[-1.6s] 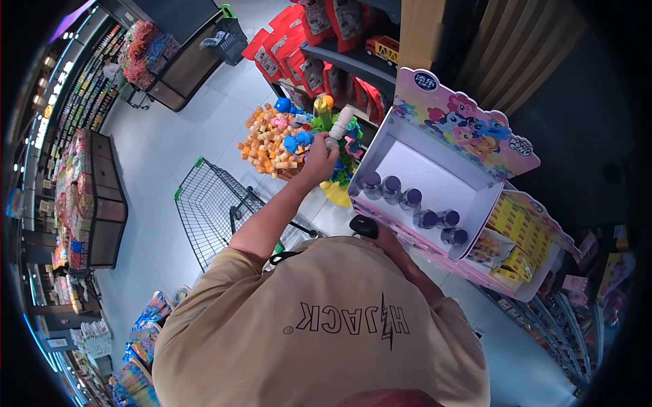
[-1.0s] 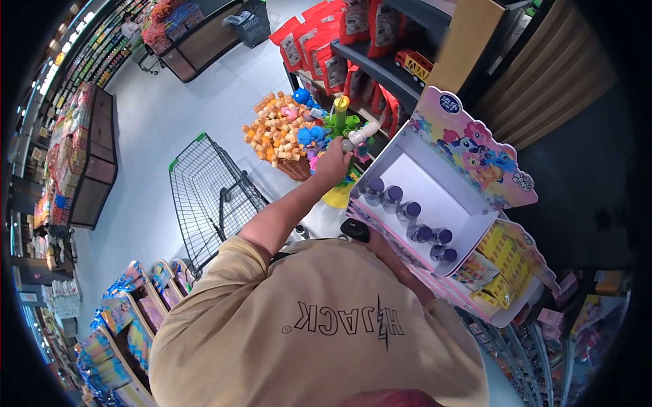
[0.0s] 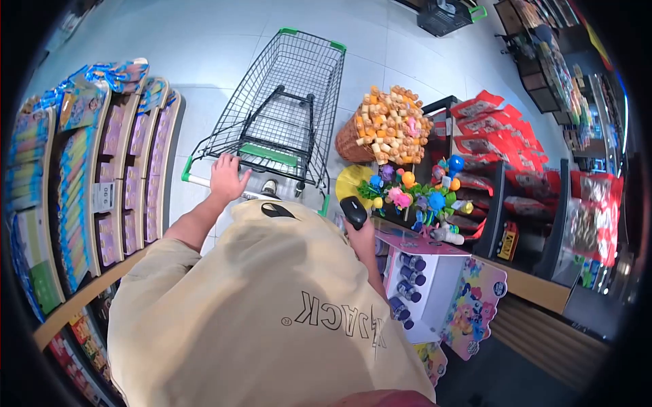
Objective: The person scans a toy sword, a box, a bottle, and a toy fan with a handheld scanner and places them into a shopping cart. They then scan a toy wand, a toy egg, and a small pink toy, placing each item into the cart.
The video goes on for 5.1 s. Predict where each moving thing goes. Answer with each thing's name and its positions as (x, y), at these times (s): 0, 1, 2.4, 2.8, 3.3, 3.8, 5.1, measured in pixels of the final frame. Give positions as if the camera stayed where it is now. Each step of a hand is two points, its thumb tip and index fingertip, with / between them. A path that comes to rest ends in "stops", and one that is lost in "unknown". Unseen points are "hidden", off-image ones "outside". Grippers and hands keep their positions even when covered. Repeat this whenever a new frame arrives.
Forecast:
black handheld scanner: (354, 212) (381, 154) (397, 155) (412, 178) (357, 159) (322, 128) (367, 112)
wire shopping cart with green trim: (283, 114) (302, 86) (299, 85) (298, 87) (301, 79) stops
yellow stick toy sword: hidden hidden hidden (395, 162) (357, 122) (324, 96) (309, 93)
left hand: (248, 172)/(238, 158) (255, 141)/(254, 124) (261, 138)/(259, 120) (270, 125)/(265, 114) (337, 97)/(345, 105) (305, 107)/(316, 92) (298, 80)/(308, 85)
right hand: (344, 221)/(350, 215) (373, 157)/(378, 157) (391, 158)/(404, 155) (401, 176)/(416, 176) (350, 153)/(366, 141) (320, 138)/(329, 131) (359, 117)/(367, 110)

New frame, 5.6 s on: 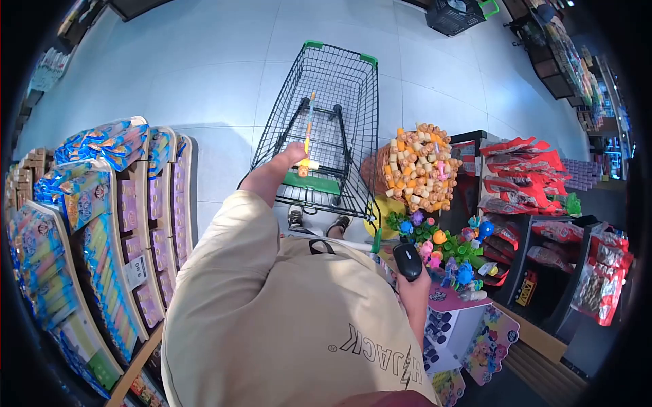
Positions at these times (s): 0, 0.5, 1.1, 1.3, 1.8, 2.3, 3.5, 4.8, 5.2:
black handheld scanner: (407, 260) (401, 295) (411, 312) (422, 322) (435, 336) (446, 338) (410, 289) (407, 324) (416, 357)
white and gray toy hammer: (474, 294) (474, 294) (474, 294) (474, 294) (477, 295) (486, 282) (286, 166) (291, 168) (291, 168)
left hand: (309, 155)/(310, 151) (306, 188)/(302, 189) (365, 222)/(365, 210) (437, 270)/(446, 260) (468, 311)/(483, 297) (487, 300)/(492, 290) (300, 172)/(294, 170) (331, 212)/(320, 204) (418, 307)/(427, 304)
right hand: (399, 270)/(407, 260) (393, 304)/(403, 294) (401, 321)/(412, 311) (413, 331)/(423, 322) (428, 344)/(437, 334) (440, 344)/(448, 336) (399, 298)/(409, 286) (395, 333)/(406, 324) (407, 364)/(415, 357)

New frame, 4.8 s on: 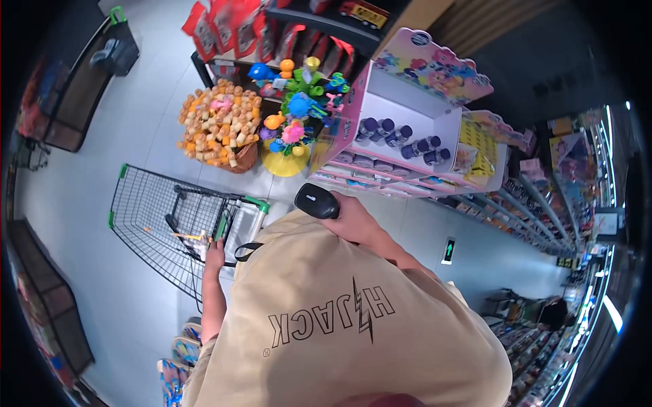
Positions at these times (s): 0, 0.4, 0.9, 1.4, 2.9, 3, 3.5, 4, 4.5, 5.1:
black handheld scanner: (317, 201) (395, 182) (443, 191) (440, 179) (314, 204) (320, 202) (334, 202) (340, 210) (409, 232) (473, 274)
wire shopping cart with green trim: (178, 224) (178, 224) (178, 224) (178, 224) (178, 224) (178, 224) (178, 224) (178, 224) (178, 224) (250, 242)
small bottle with purple cap: (415, 150) (415, 150) (418, 146) (393, 147) (207, 214) (205, 225) (214, 230) (208, 217) stops
left hand: (220, 238)/(218, 242) (322, 171)/(322, 159) (430, 153)/(436, 142) (403, 137)/(400, 132) (201, 228)/(213, 224) (199, 235)/(208, 231) (206, 234)/(213, 232) (231, 226)/(229, 228) (237, 236)/(243, 244) (306, 247)/(280, 247)
right hand: (320, 220)/(321, 201) (399, 197)/(396, 183) (444, 203)/(443, 192) (442, 189)/(439, 177) (314, 218)/(311, 204) (320, 218)/(318, 205) (330, 219)/(331, 204) (335, 225)/(339, 213) (407, 247)/(410, 234) (470, 279)/(471, 275)

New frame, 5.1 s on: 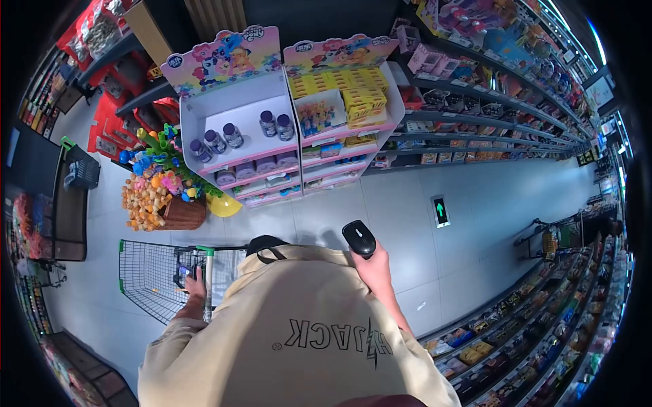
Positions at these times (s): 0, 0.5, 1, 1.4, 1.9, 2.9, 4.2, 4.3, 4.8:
black handheld scanner: (359, 238) (393, 226) (430, 165) (443, 141) (454, 133) (430, 141) (439, 178) (444, 177) (457, 172)
wire shopping cart with green trim: (168, 277) (193, 263) (221, 249) (269, 235) (314, 237) stops
small yellow box: hidden hidden hidden hidden (342, 121) (374, 178) (320, 229) stops
left hand: (199, 268)/(190, 275) (246, 266)/(220, 265) (281, 249)/(255, 248) (319, 230)/(291, 238) (375, 117)/(371, 100) (404, 172)/(406, 162) (353, 234)/(355, 242) (366, 229)/(366, 238) (360, 237)/(355, 238)
right hand: (352, 248)/(359, 240) (387, 233)/(391, 229) (426, 170)/(429, 167) (443, 148)/(442, 143) (456, 139)/(453, 134) (436, 147)/(429, 142) (445, 190)/(440, 181) (448, 189)/(443, 178) (464, 183)/(458, 174)

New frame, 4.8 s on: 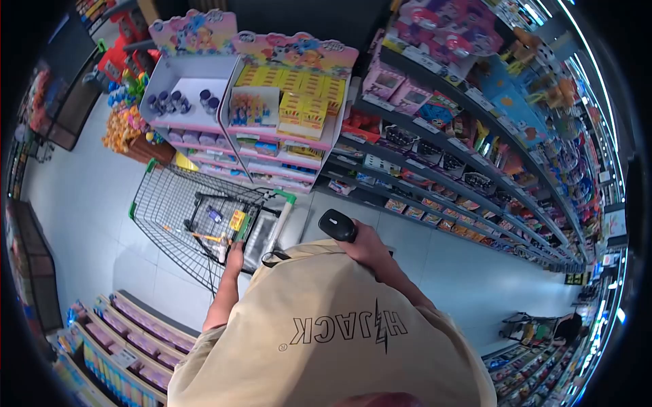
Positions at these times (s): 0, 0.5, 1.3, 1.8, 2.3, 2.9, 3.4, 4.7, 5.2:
black handheld scanner: (337, 225) (405, 203) (452, 197) (456, 199) (469, 188) (436, 187) (413, 214) (426, 209) (453, 176)
red and blue toy box: (438, 110) (438, 110) (438, 110) (437, 114) (430, 149) (320, 189) (253, 246) hidden hidden
left hand: (239, 240)/(240, 241) (252, 241)/(248, 242) (458, 139)/(469, 118) (447, 122)/(456, 107) (431, 160)/(442, 149) (329, 213)/(314, 208) (256, 247)/(257, 251) (368, 145)/(360, 131) (475, 61)/(477, 44)
right hand: (337, 241)/(341, 228) (406, 214)/(408, 204) (452, 207)/(452, 195) (456, 207)/(455, 198) (467, 197)/(464, 186) (430, 198)/(431, 194) (409, 227)/(410, 216) (426, 222)/(426, 207) (454, 185)/(452, 172)

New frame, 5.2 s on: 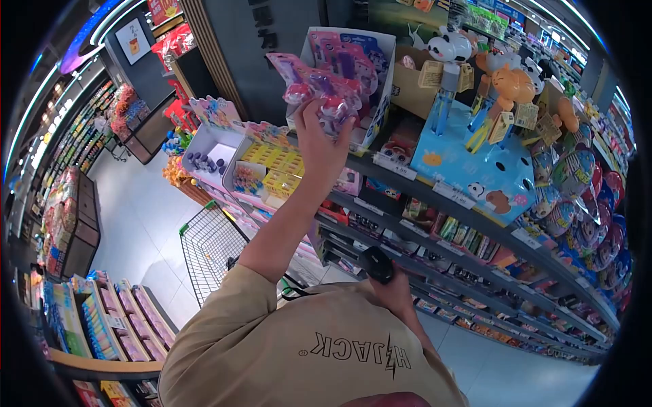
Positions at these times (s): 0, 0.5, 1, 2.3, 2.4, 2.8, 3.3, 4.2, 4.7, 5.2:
black handheld scanner: (376, 265) (380, 261) (343, 281) (287, 308) (292, 309) (291, 316) (306, 324) (423, 310) (437, 316) (444, 315)
toy fan in pink blister pack: (331, 102) (282, 150) (288, 237) (218, 284) (222, 283) (251, 275) (251, 275) (251, 275) hidden hidden
left hand: (346, 119)/(323, 99) (284, 172)/(276, 152) (273, 245)/(276, 229) (217, 283)/(214, 289) (231, 289)/(231, 291) (245, 304)/(246, 306) (255, 310)/(256, 312) (330, 266)/(328, 258) (495, 154)/(487, 127) (495, 147)/(480, 144)
right hand: (371, 275)/(379, 261) (375, 275)/(379, 256) (347, 293)/(343, 278) (279, 317)/(288, 306) (284, 319)/(293, 310) (285, 330)/(296, 315) (301, 336)/(312, 327) (420, 324)/(424, 306) (436, 329)/(439, 310) (442, 327)/(447, 310)

